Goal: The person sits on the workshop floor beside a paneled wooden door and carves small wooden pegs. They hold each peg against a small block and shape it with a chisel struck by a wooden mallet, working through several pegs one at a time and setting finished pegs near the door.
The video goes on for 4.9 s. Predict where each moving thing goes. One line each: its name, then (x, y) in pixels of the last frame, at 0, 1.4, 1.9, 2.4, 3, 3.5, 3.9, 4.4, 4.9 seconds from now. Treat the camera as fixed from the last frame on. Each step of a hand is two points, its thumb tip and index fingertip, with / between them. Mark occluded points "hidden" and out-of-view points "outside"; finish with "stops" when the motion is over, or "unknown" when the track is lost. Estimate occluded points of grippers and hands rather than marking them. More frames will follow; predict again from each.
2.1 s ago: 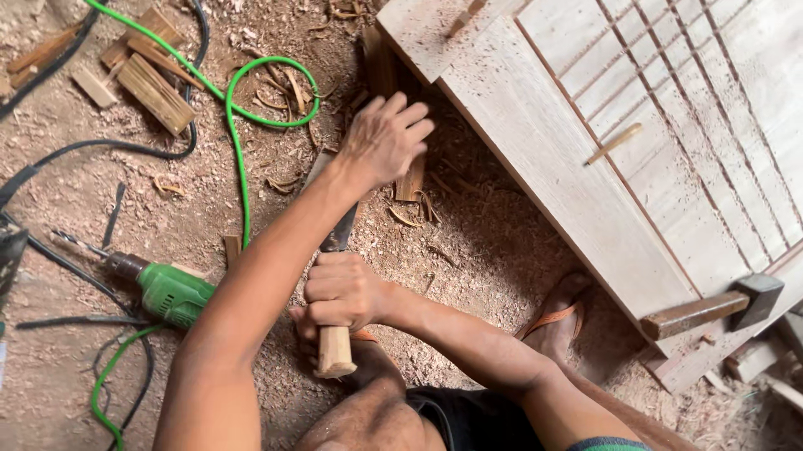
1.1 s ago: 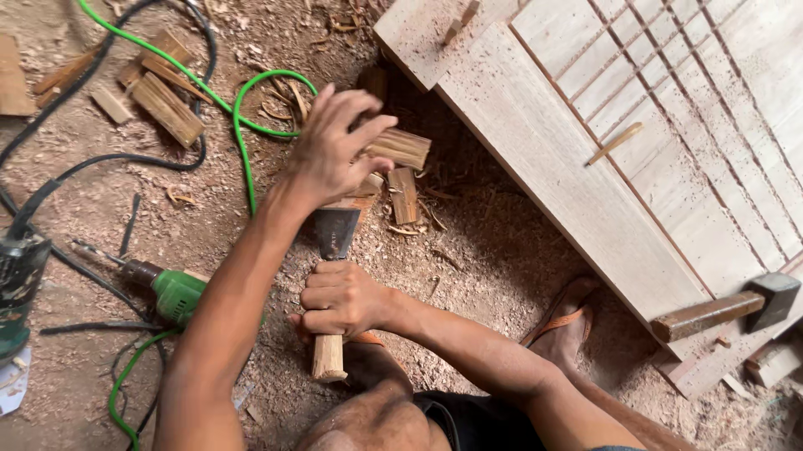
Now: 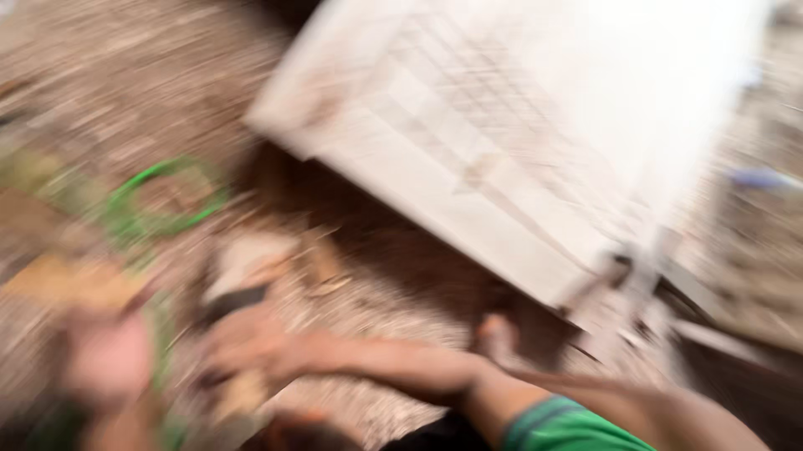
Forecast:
wide chisel with wooden handle: (241, 348) (302, 249) (370, 258) (322, 269) (347, 335) (311, 282) (313, 246) (343, 259) (321, 270)
wood piece carved into a peg: (75, 282) (210, 316) (252, 295) (264, 286) (284, 275) (240, 285) (208, 293) (271, 283) (274, 281)
left hand: (76, 303)/(102, 265) (237, 317)/(158, 300) (270, 303)/(236, 277) (288, 289)/(253, 263) (296, 284)/(272, 264) (278, 292)/(252, 267) (210, 296)/(161, 276) (291, 286)/(263, 266) (294, 280)/(269, 257)
right hand: (204, 395)/(215, 375) (289, 212)/(311, 231) (351, 234)/(369, 244) (296, 245)/(321, 254) (249, 314)/(245, 309) (240, 265)/(260, 267) (279, 225)/(313, 236) (322, 241)/(350, 248) (284, 261)/(322, 269)

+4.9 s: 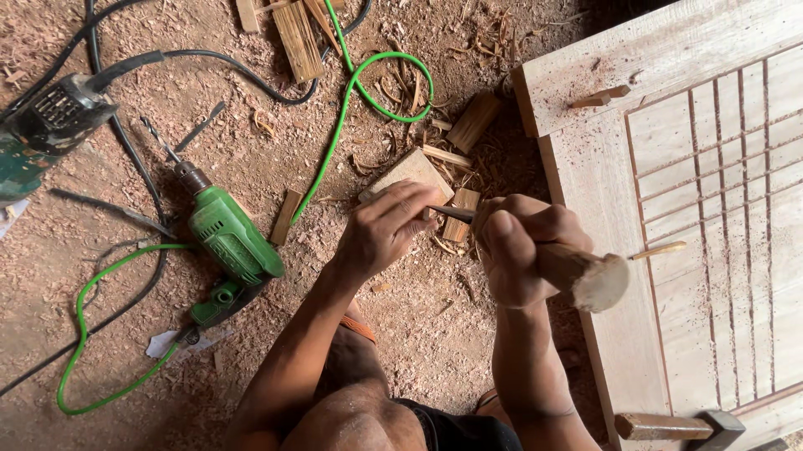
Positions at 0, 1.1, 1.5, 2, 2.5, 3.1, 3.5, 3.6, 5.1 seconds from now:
wide chisel with wooden handle: (527, 247) (509, 218) (548, 253) (528, 250) (458, 274) (455, 239) (418, 211) (445, 200) (498, 242)
wood piece carved into a peg: (427, 213) (386, 194) (427, 206) (417, 205) hidden hidden hidden hidden (406, 217)
left hand: (439, 224)/(436, 190) (389, 185)/(394, 162) (427, 211)/(423, 185) (435, 210)/(431, 178) (394, 201)/(407, 187) (387, 197)/(393, 177) (380, 186)/(379, 164) (375, 182)/(374, 159) (403, 234)/(403, 226)
right hand: (506, 217)/(522, 245) (508, 184)/(518, 208) (549, 227)/(560, 250) (525, 226)/(537, 247) (430, 240)/(444, 242) (419, 255)/(427, 231) (411, 198)/(419, 193) (441, 175)/(451, 187) (495, 230)/(492, 251)

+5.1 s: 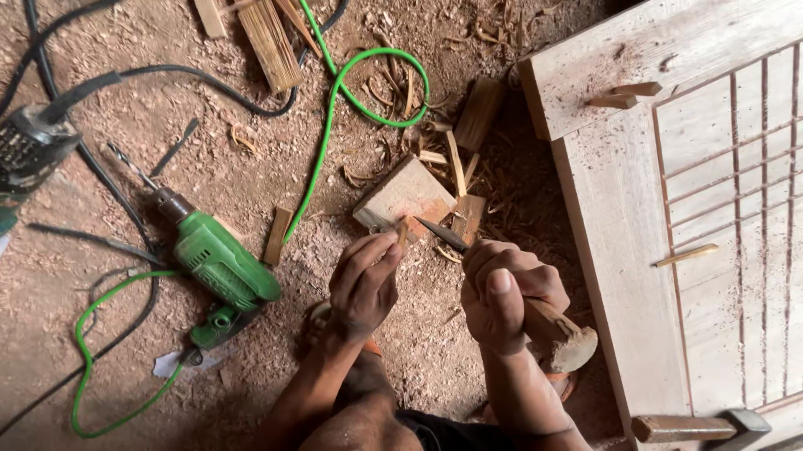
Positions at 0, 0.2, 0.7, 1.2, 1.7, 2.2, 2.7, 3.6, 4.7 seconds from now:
wide chisel with wooden handle: (502, 286) (491, 305) (497, 292) (496, 295) (476, 300) (459, 272) (491, 313) (471, 273) (467, 257)
left hand: (400, 252)/(400, 246) (411, 260)/(407, 261) (430, 269)/(428, 271) (419, 256)/(422, 259) (416, 252)/(422, 250) (414, 256)/(421, 249) (421, 261)/(419, 263) (423, 257)/(425, 258) (406, 250)/(403, 251)
right hand: (498, 274)/(495, 293) (484, 298)/(482, 308) (485, 306)/(485, 310) (467, 276)/(469, 272) (463, 279)/(461, 284) (453, 249)/(452, 259) (461, 284)/(461, 302) (450, 236)/(437, 239) (448, 231)/(459, 255)

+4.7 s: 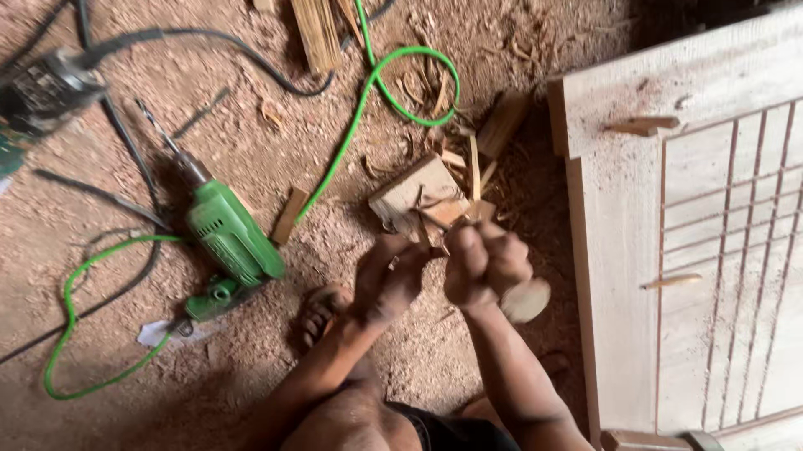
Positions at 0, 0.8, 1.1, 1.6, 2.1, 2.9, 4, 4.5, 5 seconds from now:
wide chisel with wooden handle: (483, 257) (479, 273) (477, 270) (448, 284) (444, 294) (484, 196) (502, 286) (513, 217) (510, 207)
wood piece carved into a peg: (422, 233) (380, 173) (372, 144) (370, 38) stops
thin wooden peg strip: (474, 168) (474, 168) (474, 168) (474, 168) (477, 152) (374, 176) (419, 230) (417, 232) (416, 226)
left hand: (419, 244)/(417, 245) (341, 155)/(343, 162) (337, 129)/(340, 138) (422, 144)/(421, 137) (479, 161)/(455, 153) (377, 172)/(361, 146) (417, 255)/(418, 257) (411, 246)/(416, 246) (410, 259)/(416, 240)
right hand: (468, 229)/(474, 254) (470, 253)/(465, 265) (466, 248)/(465, 262) (427, 262)/(438, 287) (408, 273)/(426, 296) (492, 167)/(473, 200) (493, 285)/(495, 295) (497, 211)/(501, 221) (494, 188)/(498, 198)

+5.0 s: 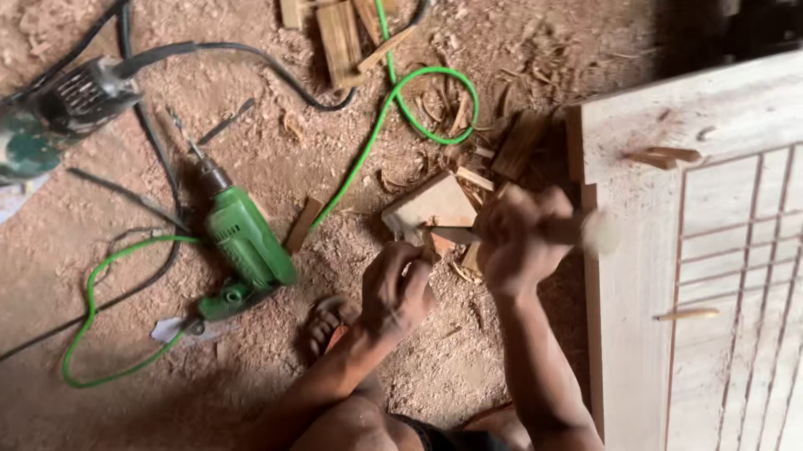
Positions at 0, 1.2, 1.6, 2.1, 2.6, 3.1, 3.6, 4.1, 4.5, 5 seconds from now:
wide chisel with wooden handle: (521, 233) (519, 333) (520, 345) (482, 320) (500, 357) (500, 364) (507, 302) (497, 377) (468, 307) (502, 318)
thin wooden peg strip: (427, 243) (427, 259) (431, 262) (433, 265) (429, 261) (432, 256) (423, 262) (429, 261) stops
left hand: (419, 275)/(426, 257) (435, 281)/(435, 278) (436, 281)/(431, 291) (432, 281)/(434, 284) (444, 283)/(434, 278) (433, 278)/(429, 284) (443, 286)/(424, 279) (436, 284)/(426, 288) (433, 285)/(434, 288) (435, 288)/(431, 282)
right hand: (506, 213)/(509, 223) (507, 323)/(500, 335) (488, 320)/(484, 328) (471, 299)/(475, 310) (479, 324)/(480, 320) (466, 312)/(474, 327) (490, 277)/(495, 294) (470, 338)/(480, 361) (459, 286)/(467, 307) (471, 288)/(470, 292)

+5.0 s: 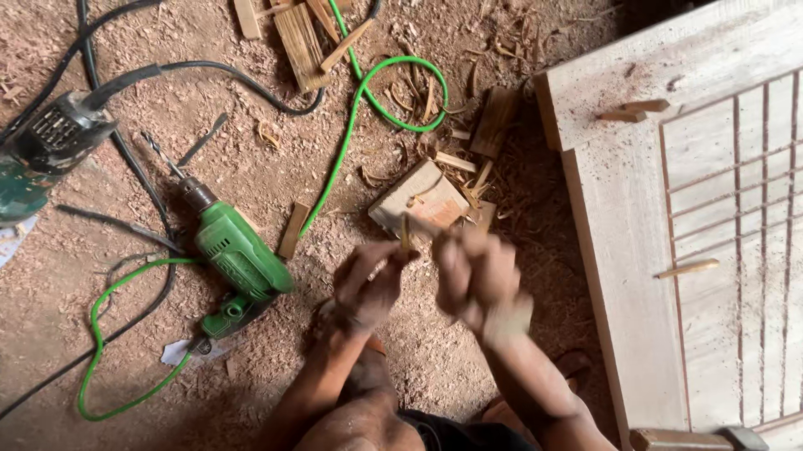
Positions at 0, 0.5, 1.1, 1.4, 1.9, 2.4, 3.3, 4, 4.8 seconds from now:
wide chisel with wooden handle: (479, 276) (439, 271) (450, 271) (435, 293) (428, 304) (426, 303) (557, 283) (490, 274) (494, 285)
thin wooden peg strip: (405, 234) (408, 238) (322, 94) outside outside outside outside outside hidden
thin wooden peg strip: (455, 162) (455, 162) (455, 162) (455, 162) (459, 166) (463, 171) (398, 188) (402, 215) (413, 218)
left hand: (414, 258)/(409, 254) (406, 250)/(403, 251) (357, 110)/(352, 105) (427, 153)/(416, 151) (458, 160)/(455, 148) (453, 169)/(461, 158) (387, 193)/(392, 184) (407, 237)/(400, 226) (420, 253)/(415, 263)
right hand: (446, 252)/(445, 256) (418, 253)/(433, 272) (424, 246)/(441, 276) (402, 281)/(421, 302) (386, 299)/(416, 319) (389, 296)/(415, 315) (540, 224)/(536, 244) (479, 263)/(475, 279) (474, 254)/(470, 261)

